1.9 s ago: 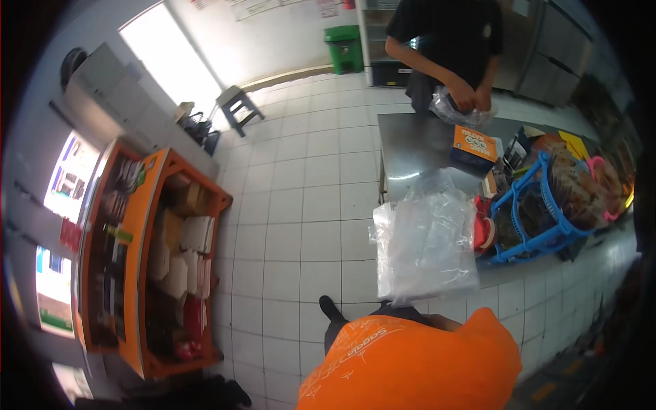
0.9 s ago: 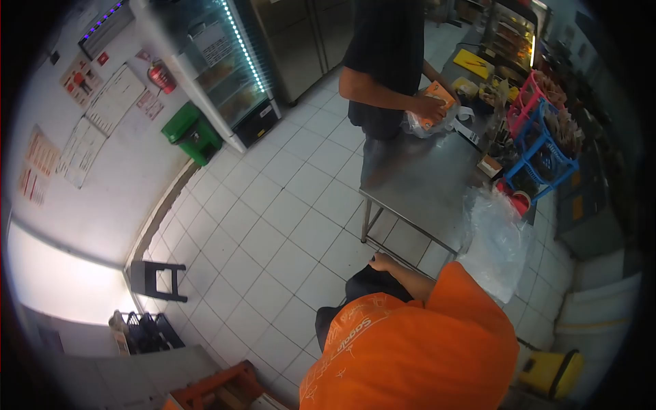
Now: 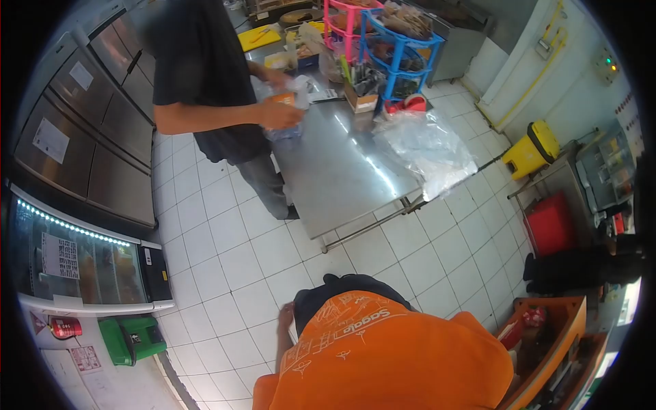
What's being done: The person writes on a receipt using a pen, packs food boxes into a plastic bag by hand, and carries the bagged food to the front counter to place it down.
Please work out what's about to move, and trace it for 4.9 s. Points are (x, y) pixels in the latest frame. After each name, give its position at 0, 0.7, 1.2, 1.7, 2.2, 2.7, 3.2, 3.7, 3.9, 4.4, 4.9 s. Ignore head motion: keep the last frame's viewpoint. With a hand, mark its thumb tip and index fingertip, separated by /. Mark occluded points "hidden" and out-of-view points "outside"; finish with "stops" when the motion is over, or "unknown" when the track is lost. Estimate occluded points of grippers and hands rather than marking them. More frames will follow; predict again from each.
white paper receipt: hidden hidden hidden hidden (288, 64) (288, 64) (298, 67) (257, 40) (250, 25) (258, 7) (254, 1)
orange Mang Katsu food box: hidden hidden hidden (279, 63) (279, 63) (280, 67) (278, 62) (270, 42) stops
left hand: (292, 304)/(294, 303) (204, 325)/(209, 325) (169, 203)/(172, 203) (178, 157)/(181, 161) (240, 29)/(244, 29) (275, 57)/(280, 57) (269, 51)/(273, 53) (256, 34)/(264, 33) (256, 22)/(261, 22) (249, 9)/(267, 2) (239, 7)/outside
right hand: (405, 300)/(406, 302) (288, 243)/(293, 245) (253, 200)/(258, 204) (243, 167)/(246, 173) (226, 123)/(228, 128) (238, 89)/(239, 94) (290, 80)/(298, 72) (260, 39)/(272, 39) (251, 26)/(261, 25) (252, 39)/(263, 41) (331, 97)/(341, 95)

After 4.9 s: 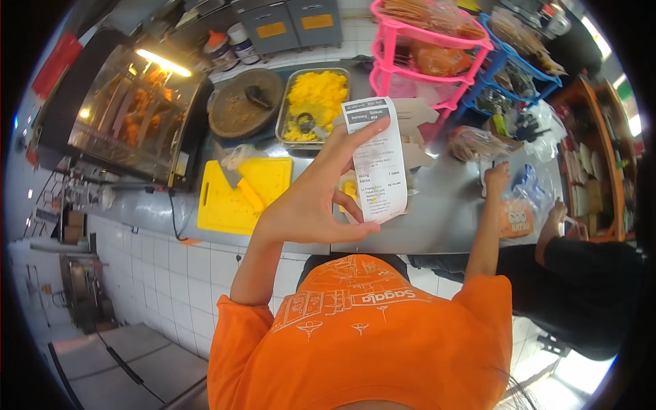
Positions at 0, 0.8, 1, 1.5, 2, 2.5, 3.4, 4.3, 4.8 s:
white paper receipt: (376, 160) (309, 209) (306, 204) stops
black pen: (493, 165) (456, 187) (342, 196) (284, 208) (294, 215) (301, 222) (431, 218) (450, 180) (455, 166)
orange Mang Katsu food box: (354, 188) (354, 188) (354, 188) (354, 188) (354, 188) (354, 188) (354, 188) (371, 186) (374, 195)
left hand: (373, 224)/(388, 119) (309, 227)/(316, 185) (306, 231)/(314, 189) (303, 234)/(313, 194) (303, 235)/(314, 194) unknown
right hand: (497, 166)/(504, 157) (462, 211)/(469, 206) (374, 213)/(376, 206) (309, 222)/(313, 209) (314, 225)/(319, 212) (315, 227)/(320, 214) (431, 213)/(435, 208) (410, 159)/(407, 155) (400, 196)/(410, 182)

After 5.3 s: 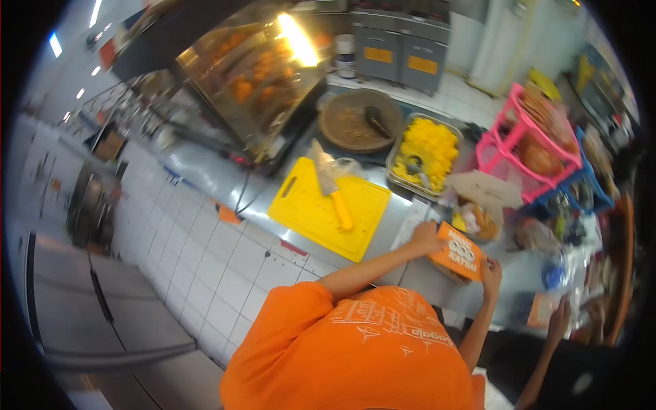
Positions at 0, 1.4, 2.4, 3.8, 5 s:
orange Mang Katsu food box: (458, 253) (445, 268) (445, 274) stops
orange Mang Katsu food box: (476, 218) (476, 218) (476, 222) (477, 251) (485, 238)
left hand: (446, 243)/(435, 230) (434, 279)/(455, 259) (469, 202)/(468, 190) (473, 237)/(459, 228) (464, 241)/(482, 220)
right hand: (482, 258)/(484, 260) (450, 287)/(453, 265) (477, 215)/(493, 207) (501, 262)/(502, 265) (486, 256)/(504, 238)

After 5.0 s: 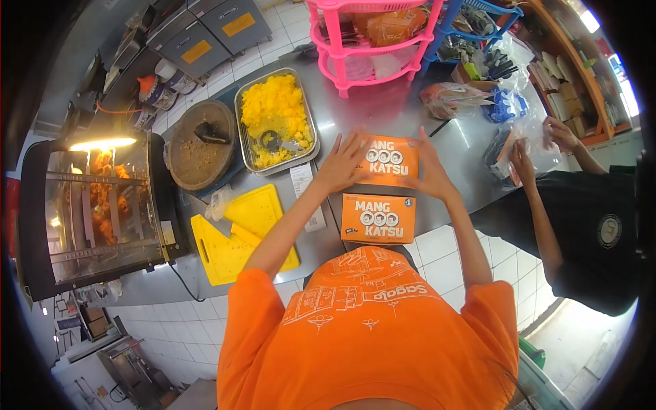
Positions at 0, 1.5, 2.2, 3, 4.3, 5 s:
white paper receipt: (305, 195) (294, 200) (364, 148) (394, 157) (357, 195) (366, 184)
orange Mang Katsu food box: (378, 218) (363, 220) (382, 169) (393, 156) (383, 153) (383, 153)
orange Mang Katsu food box: (385, 161) (373, 165) stops
left hand: (370, 174)/(372, 139) (288, 221)/(271, 185) (355, 176)/(339, 141) (363, 160)/(359, 133) (341, 165)/(333, 149) (348, 159)/(342, 139)
right hand: (405, 172)/(410, 140) (371, 244)/(352, 209) (395, 185)/(385, 144) (420, 164)/(430, 159) (517, 68)/(515, 59) (528, 48)/(535, 48)

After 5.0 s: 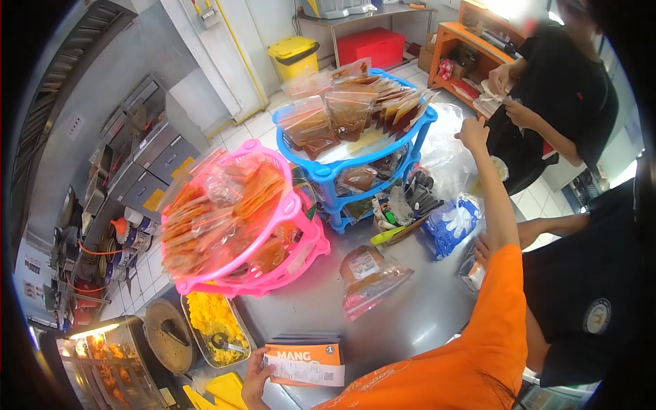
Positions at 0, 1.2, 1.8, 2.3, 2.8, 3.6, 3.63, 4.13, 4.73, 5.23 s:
white paper receipt: (303, 373) (302, 376) (306, 373) (306, 369) (291, 400) stops
clear plastic bag: hidden (454, 136) (461, 123) (495, 98) outside outside outside outside outside outside
left hand: (275, 369)/(266, 351) (274, 369)/(266, 352) (279, 371)/(268, 354) (277, 369)/(269, 351) outside/(323, 395) outside outside outside outside outside
right hand: (460, 132)/(468, 127) (458, 134)/(461, 129) (469, 120)/(472, 118) (501, 86)/(491, 73) outside unknown

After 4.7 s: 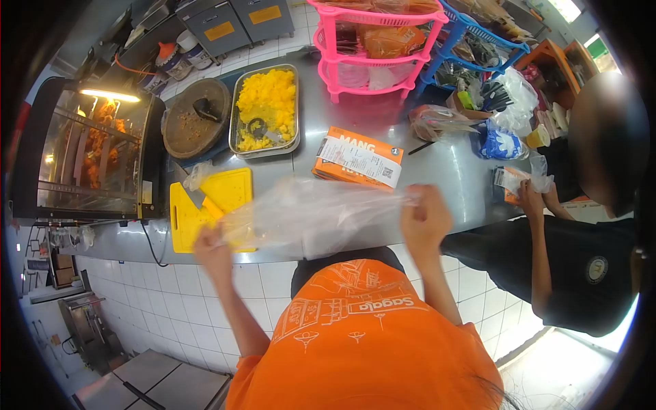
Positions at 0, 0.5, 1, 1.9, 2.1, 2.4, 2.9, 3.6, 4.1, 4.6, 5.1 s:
white paper receipt: (360, 162) (360, 162) (360, 162) (360, 162) (360, 162) (360, 162) (360, 162) (363, 117) (258, 219) (299, 215) (301, 213)
orange Mang Katsu food box: (359, 158) (359, 158) (356, 158) (367, 128) (367, 128) (367, 128) (367, 128) (368, 126) (268, 221) (298, 218) (303, 218)
orange Mang Katsu food box: (351, 179) (351, 179) (351, 179) (347, 166) (350, 179) (319, 165) (290, 228) (302, 214) (302, 214) hidden hidden
clear plastic bag: (313, 217) (274, 231) (299, 216) (284, 215) (283, 216) (290, 218) (279, 218) (296, 213) (290, 215) (288, 212) (310, 210)
left hand: (232, 231)/(228, 233) (238, 250)/(225, 246) (273, 217)/(263, 206) (259, 219)/(258, 214) (259, 220)/(259, 216) (267, 217)/(267, 211) (231, 226)/(236, 216) (259, 226)/(252, 219) (225, 207)/(242, 201) (255, 220)/(250, 197) (253, 203)/(263, 190)
right hand: (402, 203)/(403, 191) (322, 209)/(310, 179) (346, 213)/(319, 161) (341, 175)/(337, 134) (342, 202)/(334, 163) (315, 194)/(301, 149) (302, 248)/(265, 230) (367, 145)/(358, 104) (284, 245)/(253, 208) (300, 242)/(272, 205) (359, 212)/(355, 190)

